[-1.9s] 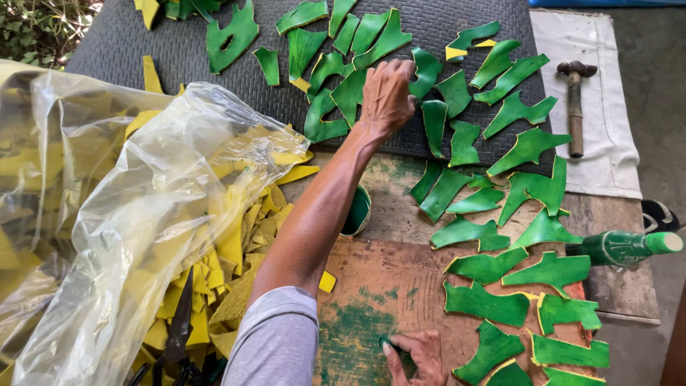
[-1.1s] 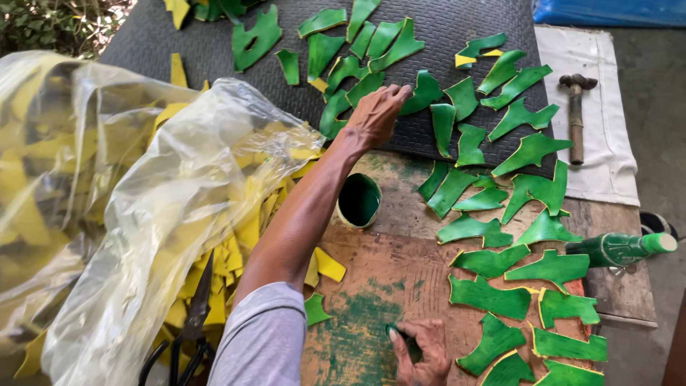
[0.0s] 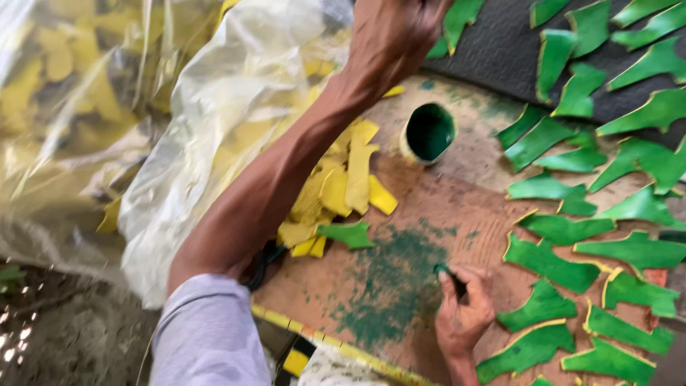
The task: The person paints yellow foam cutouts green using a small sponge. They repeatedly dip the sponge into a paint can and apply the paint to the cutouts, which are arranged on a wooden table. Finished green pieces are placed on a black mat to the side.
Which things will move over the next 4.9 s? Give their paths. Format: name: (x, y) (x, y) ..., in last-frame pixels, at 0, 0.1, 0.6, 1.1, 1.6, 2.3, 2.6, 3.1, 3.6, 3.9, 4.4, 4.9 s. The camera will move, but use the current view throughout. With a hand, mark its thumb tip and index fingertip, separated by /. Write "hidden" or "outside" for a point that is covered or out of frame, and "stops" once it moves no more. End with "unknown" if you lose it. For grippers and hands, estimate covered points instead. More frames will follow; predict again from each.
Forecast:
small green paint-soaked sponge: (448, 278) (443, 274) (443, 272) (455, 281) (380, 309) (375, 302) (379, 292) (375, 299) (389, 285) (377, 293) (374, 300) (395, 287)
short green foam cutout with flared end: (347, 234) (347, 234) (352, 237) (384, 283) (381, 276) (376, 273) stops
left hand: (419, 35)/(406, 51) (383, 111)/(394, 94) (320, 245)/(340, 222) (353, 321)/(348, 300) (344, 317)/(338, 299) (329, 312)/(322, 291) (330, 310)/(322, 290) (329, 309)/(323, 290) (351, 313)/(334, 290) stops
right hand: (442, 273)/(450, 270) (439, 269)/(447, 267) (440, 267)/(445, 265) (456, 275)/(460, 276) (370, 302)/(371, 298) (367, 294)/(368, 291) (369, 289)/(372, 286) (366, 293)/(369, 289) (378, 280)/(382, 277) (371, 280)/(373, 279) (377, 281)/(380, 279) (393, 270)/(400, 269)

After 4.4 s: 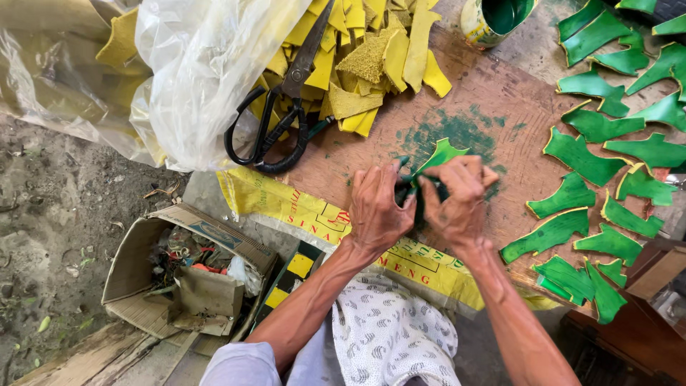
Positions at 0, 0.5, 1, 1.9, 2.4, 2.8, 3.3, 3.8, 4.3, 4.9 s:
small green paint-soaked sponge: (432, 187) (452, 177) (454, 177) (464, 179) (456, 171) (469, 160) (466, 168) (492, 147) (535, 189) (566, 213)
short green foam cutout with flared end: (441, 157) (438, 159) (438, 163) (436, 175) (434, 176) (438, 174) (436, 174) (440, 172) (442, 176) (543, 111)
left hand: (413, 195)/(402, 162) (412, 196)/(401, 162) (411, 198)/(404, 164) (409, 199)/(408, 167) (410, 201)/(406, 167) (410, 201)/(406, 168) (406, 200)/(403, 165) (408, 201)/(404, 169) (412, 202)/(413, 171) (543, 133)/(553, 94)
right hand: (437, 168)/(443, 165) (452, 159)/(460, 158) (457, 158)/(463, 159) (455, 166)/(459, 164) (454, 155)/(460, 154) (449, 159)/(456, 156) (440, 170)/(446, 166) (464, 150)/(471, 148) (542, 186)/(545, 186) (565, 211)/(569, 207)

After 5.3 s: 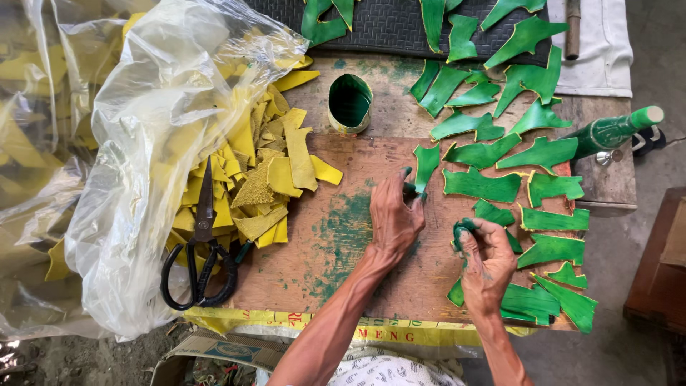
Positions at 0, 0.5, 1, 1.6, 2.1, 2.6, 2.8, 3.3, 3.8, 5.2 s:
small green paint-soaked sponge: (463, 233) (456, 237) (425, 228) (429, 250) (435, 242) (424, 225) (425, 219) (393, 245) (372, 262) (379, 268)
long green Y-shaped foam cutout: hidden outside outside outside outside outside (349, 69) (352, 223) stops
left hand: (418, 200)/(408, 170) (402, 205)/(406, 179) outside outside outside outside (310, 112)/(312, 105) (349, 276)/(344, 246) (350, 274)/(348, 249) (369, 273)/(362, 252)
right hand: (462, 234)/(467, 226) (457, 236)/(457, 227) (429, 229)/(430, 222) (426, 248)/(429, 241) (429, 241)/(436, 232) (421, 232)/(424, 222) (426, 226)/(434, 209) (396, 257)/(401, 235) (387, 273)/(389, 246) (393, 271)/(394, 252)

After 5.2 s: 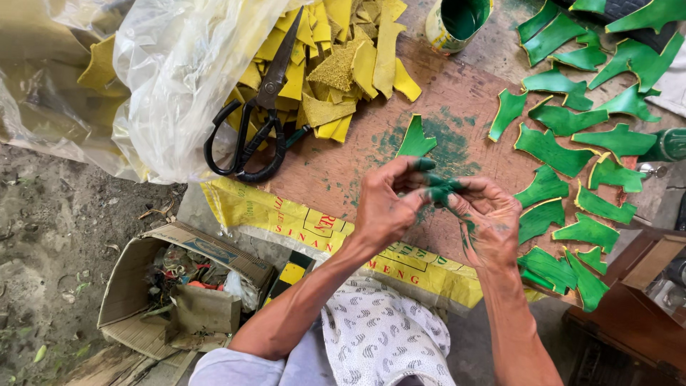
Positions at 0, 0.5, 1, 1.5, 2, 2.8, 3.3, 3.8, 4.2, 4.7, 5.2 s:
small green paint-soaked sponge: (442, 191) (463, 187) (477, 170) (517, 128) (478, 13) (473, 20) (473, 12) (476, 63) (404, 183) (397, 175) (409, 170)
long green Y-shaped foam cutout: (415, 142) (415, 142) (412, 154) (416, 160) (418, 151) (421, 151) (422, 155) (423, 146) (419, 145) stops
left hand: (436, 190)/(433, 167) (401, 172)/(406, 144) (380, 201)/(382, 183) (377, 200)/(378, 180) (379, 195)/(378, 165) (381, 197)/(380, 168) (380, 200)/(382, 172) (380, 195)/(379, 167) (377, 196)/(377, 159) (370, 195)/(364, 153) (373, 197)/(368, 156)
right hand: (450, 200)/(457, 182) (461, 194)/(469, 178) (487, 174)/(482, 160) (519, 125)/(524, 111) (485, 21)/(482, 11) (484, 24)/(475, 11) (476, 26)/(475, 12) (481, 84)/(482, 67) (401, 186)/(404, 173) (395, 181)/(400, 173) (403, 174)/(409, 166)

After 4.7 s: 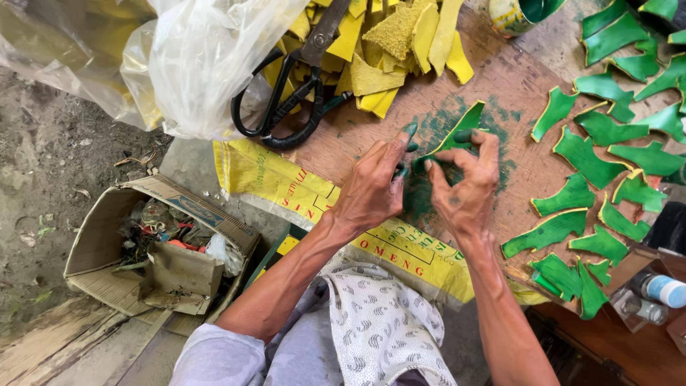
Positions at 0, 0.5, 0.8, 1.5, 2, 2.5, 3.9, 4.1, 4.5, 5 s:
small green paint-soaked sponge: (432, 163) (445, 159) (437, 168) (464, 145) (466, 135) (483, 128) (451, 167) (481, 164) (467, 161) (483, 144)
long green Y-shaped foam cutout: (457, 135) (458, 136) (462, 132) (459, 136) (457, 133) (456, 134) (435, 161) (440, 171) stops
left hand: (399, 178)/(407, 131) (403, 181)/(412, 134) (410, 185)/(420, 139) (417, 177)/(421, 132) (417, 178)/(420, 134) (422, 179)/(425, 135) (397, 200)/(402, 158) stops
right hand: (428, 168)/(436, 161) (437, 162)/(447, 155) (432, 171)/(441, 163) (453, 148)/(466, 146) (449, 146)/(462, 147) (474, 130)/(488, 128) (459, 156)/(470, 158) (473, 167)/(483, 168) (457, 156)/(470, 159) (468, 146)/(481, 149)

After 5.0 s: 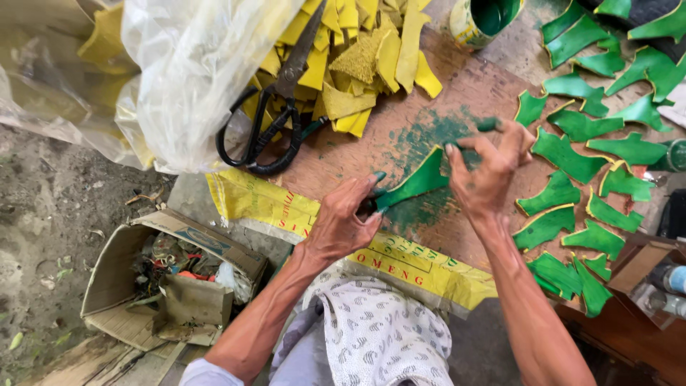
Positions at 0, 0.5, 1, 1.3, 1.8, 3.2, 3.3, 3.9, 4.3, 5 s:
small green paint-soaked sponge: (457, 150) (478, 159) (408, 194) (407, 186) (401, 183) (404, 184) (406, 181) (404, 184) (393, 193) (397, 195)
long green Y-shaped foam cutout: (419, 180) (418, 173) (420, 161) (424, 159) stops
left hand: (377, 214)/(379, 175) (384, 211)/(383, 175) (372, 206)/(382, 170) (368, 193)/(369, 154) (371, 192)/(365, 152) (374, 196)/(370, 156) (377, 203)/(374, 161) (373, 208)/(371, 157) (374, 208)/(371, 158) (383, 212)/(382, 166)
right hand: (443, 153)/(455, 155) (468, 157)/(477, 152) (404, 197)/(411, 187) (399, 191)/(407, 183) (398, 188)/(406, 181) (400, 186)/(410, 182) (404, 182)/(413, 178) (398, 188)/(408, 181) (394, 193)/(402, 186) (395, 198)/(403, 190)

